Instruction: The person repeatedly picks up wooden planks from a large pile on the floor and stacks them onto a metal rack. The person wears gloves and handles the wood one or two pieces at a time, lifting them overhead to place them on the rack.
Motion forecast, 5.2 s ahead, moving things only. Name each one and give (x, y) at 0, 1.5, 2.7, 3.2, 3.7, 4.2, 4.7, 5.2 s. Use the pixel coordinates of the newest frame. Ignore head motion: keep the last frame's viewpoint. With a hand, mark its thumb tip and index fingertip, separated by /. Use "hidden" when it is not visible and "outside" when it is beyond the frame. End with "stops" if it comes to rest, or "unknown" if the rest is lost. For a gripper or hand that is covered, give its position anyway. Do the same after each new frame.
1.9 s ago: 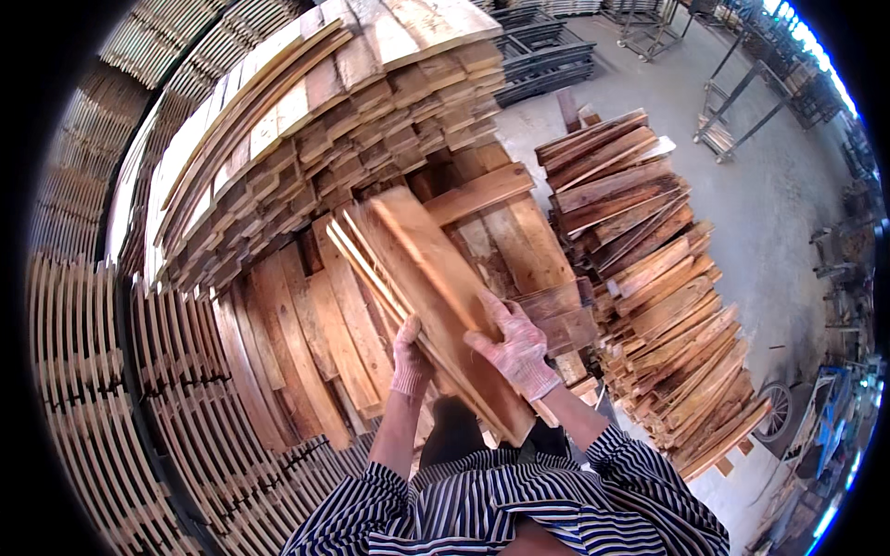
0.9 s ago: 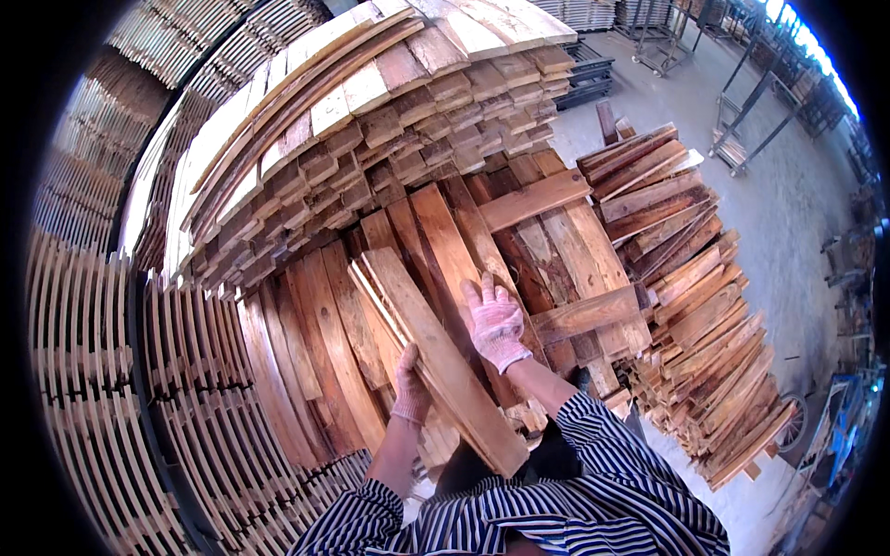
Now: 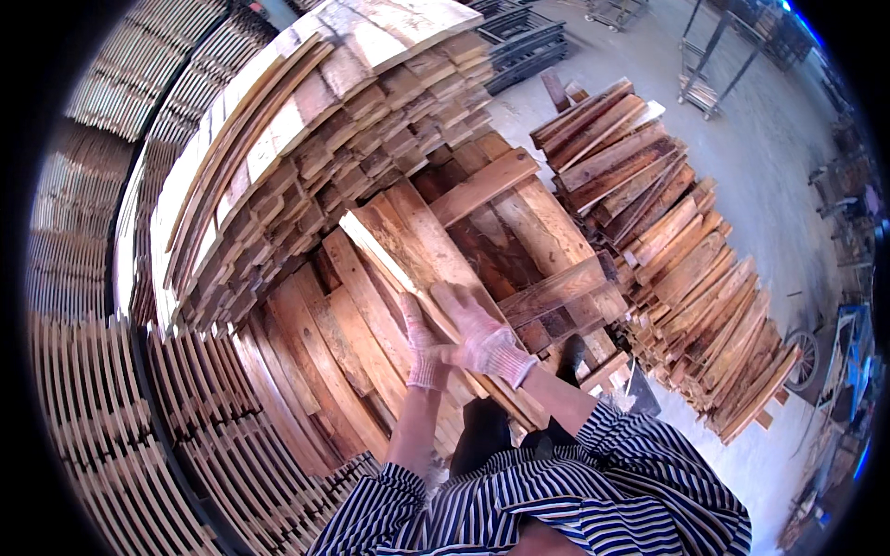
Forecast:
bundle of light wooden planks: (438, 313) (455, 272) stops
bundle of brown wooden planks: hidden (613, 170) (613, 170) (635, 178) (635, 241) (654, 219) (515, 102) (481, 170)
left hand: (398, 297)/(433, 284) (576, 298)/(567, 257) (613, 227)/(604, 192) (655, 197)/(642, 212) (660, 231)/(655, 243) (679, 258)/(666, 244) (580, 169)/(544, 114) (465, 163)/(474, 162)
right hand: (435, 352)/(438, 285) (603, 232)/(585, 217) (595, 232)/(600, 227) (660, 213)/(644, 213) (660, 268)/(646, 272) (665, 297)/(670, 266) (551, 196)/(566, 134) (524, 215)/(544, 141)

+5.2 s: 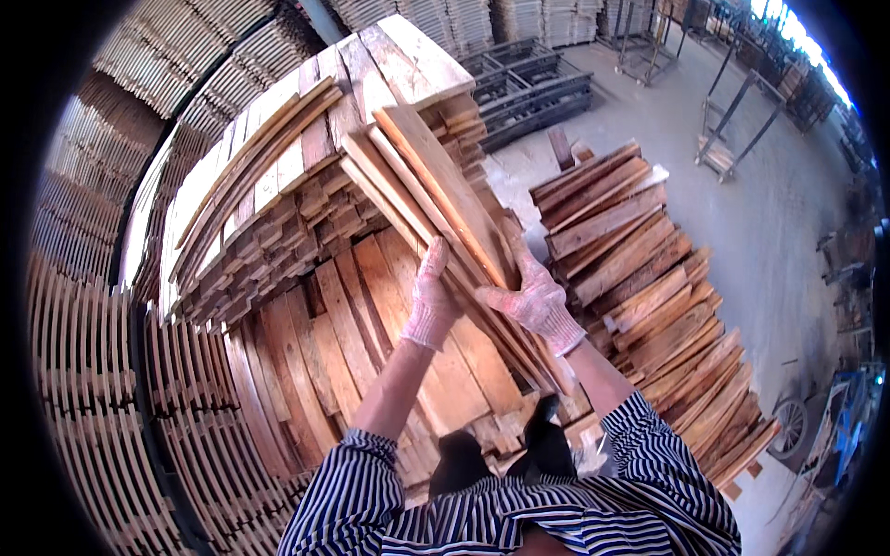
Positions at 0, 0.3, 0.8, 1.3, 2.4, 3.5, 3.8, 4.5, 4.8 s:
bundle of brown wooden planks: (452, 243) (426, 344) (463, 313) (487, 306) (487, 306) (487, 306) (487, 306) hidden hidden
tan wooden plank: hidden hidden hidden hidden (648, 253) (536, 277) (540, 288) hidden hidden
left hand: (431, 241)/(444, 237) (384, 311)/(413, 308) (444, 306)/(454, 292) (468, 308)/(437, 271) (639, 312)/(626, 311) (506, 301)/(484, 271) (551, 280)/(547, 268) (540, 278)/(533, 267) (547, 277)/(539, 268)
right hand: (477, 294)/(508, 223) (476, 311)/(496, 275) (452, 346)/(477, 293) (493, 287)/(507, 263) (652, 261)/(654, 275) (533, 286)/(539, 255) (606, 367)/(623, 353) (661, 422)/(681, 442) (657, 425)/(685, 438)

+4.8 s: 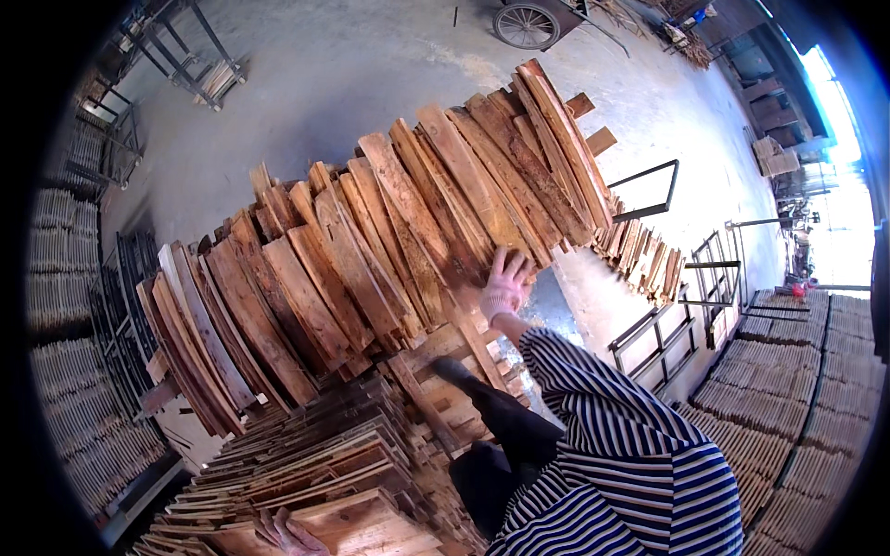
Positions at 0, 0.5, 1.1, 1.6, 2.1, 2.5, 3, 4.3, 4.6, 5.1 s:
narrow planks with a dark end: (445, 222) (448, 221) (468, 268) (404, 358) (393, 379) (406, 394) (399, 430) outside outside outside
pale flat wooden plank: hidden hidden hidden (415, 219) (397, 236) (389, 212) (395, 257) outside hidden (458, 544)
left hand: (289, 518)/(282, 510) (292, 511)/(278, 502) (363, 393)/(327, 368) (399, 347)/(405, 339) (384, 384)/(402, 369) (396, 417)/(408, 399) (410, 446)/(429, 428) outside outside outside
right hand: (481, 288)/(510, 246) (464, 299)/(497, 279) (478, 334)/(480, 324) (459, 317)/(474, 289) (446, 289)/(458, 256) (397, 313)/(416, 278) (422, 316)/(425, 290) outside outside (466, 544)/(456, 529)

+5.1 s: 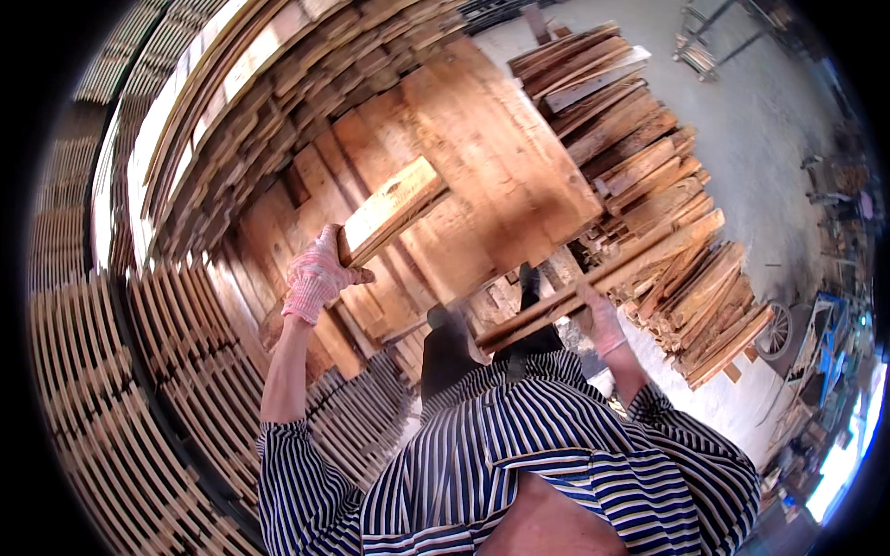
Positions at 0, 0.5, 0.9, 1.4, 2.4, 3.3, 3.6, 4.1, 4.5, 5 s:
narrow planks with a dark end: (364, 234) (341, 293) (336, 313) (331, 334) hidden hidden hidden hidden hidden (322, 316)
pale flat wooden plank: (601, 278) (505, 304) (483, 199) (468, 235) (469, 226) stops
bark-edged wooden planks: hidden hidden hidden hidden (736, 289) (747, 302) (790, 306) (741, 256) (720, 230) (738, 116)
smooth pinkish wooden planks: hidden hidden hidden hidden hidden (750, 277) (750, 277) (717, 277) (721, 287) (682, 144)
left hand: (374, 281)/(341, 232) (348, 311)/(325, 277) (327, 332)/(316, 298) (320, 349)/(311, 322) (517, 159)/(515, 123) (629, 284)/(634, 269) (680, 278)/(667, 286) (668, 235)/(657, 241) (634, 235)/(632, 237) (665, 165)/(662, 165)
right hand: (582, 287)/(574, 280) (499, 300)/(495, 293) (529, 264)/(537, 204) (497, 227)/(463, 210) (434, 218)/(437, 202) (681, 328)/(684, 336) (705, 330)/(696, 323) (674, 289)/(698, 305) (705, 302)/(718, 307) (652, 272)/(685, 237)

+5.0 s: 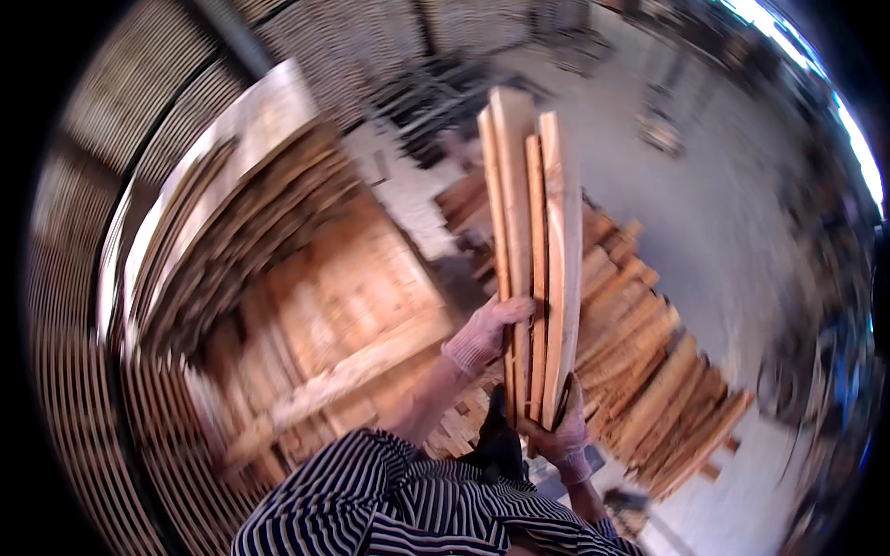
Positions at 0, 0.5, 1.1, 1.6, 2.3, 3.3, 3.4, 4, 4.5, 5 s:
bark-edged wooden planks: (510, 257) (221, 248) (140, 333) (205, 357) hidden hidden hidden hidden hidden hidden
smooth pinkish wooden planks: (559, 271) (276, 240) (236, 252) (293, 280) (256, 295) stops
long yellowish wooden planks: hidden hidden hidden hidden (619, 404) (674, 379) (670, 365) (672, 362) (658, 375) (648, 374)
bunch of wide wooden planks: hidden hidden hidden hidden hidden (653, 411) (643, 398) (652, 392) (623, 399) (636, 400)
left hand: (523, 308)/(532, 304) (306, 310)/(293, 269) (201, 355)/(188, 320) (227, 374)/(216, 340) (241, 347)/(226, 324) (629, 411)/(617, 395) (627, 400)/(615, 381) (616, 378)/(615, 383) (596, 381)/(594, 385) (588, 380)/(590, 374)
right hand: (522, 421)/(569, 376) (289, 329)/(289, 267) (307, 280)/(285, 226) (330, 257)/(318, 245) (310, 297)/(300, 249) (630, 447)/(624, 445) (618, 424)/(607, 421) (640, 413)/(637, 428) (602, 402)/(594, 413) (600, 419)/(601, 409)

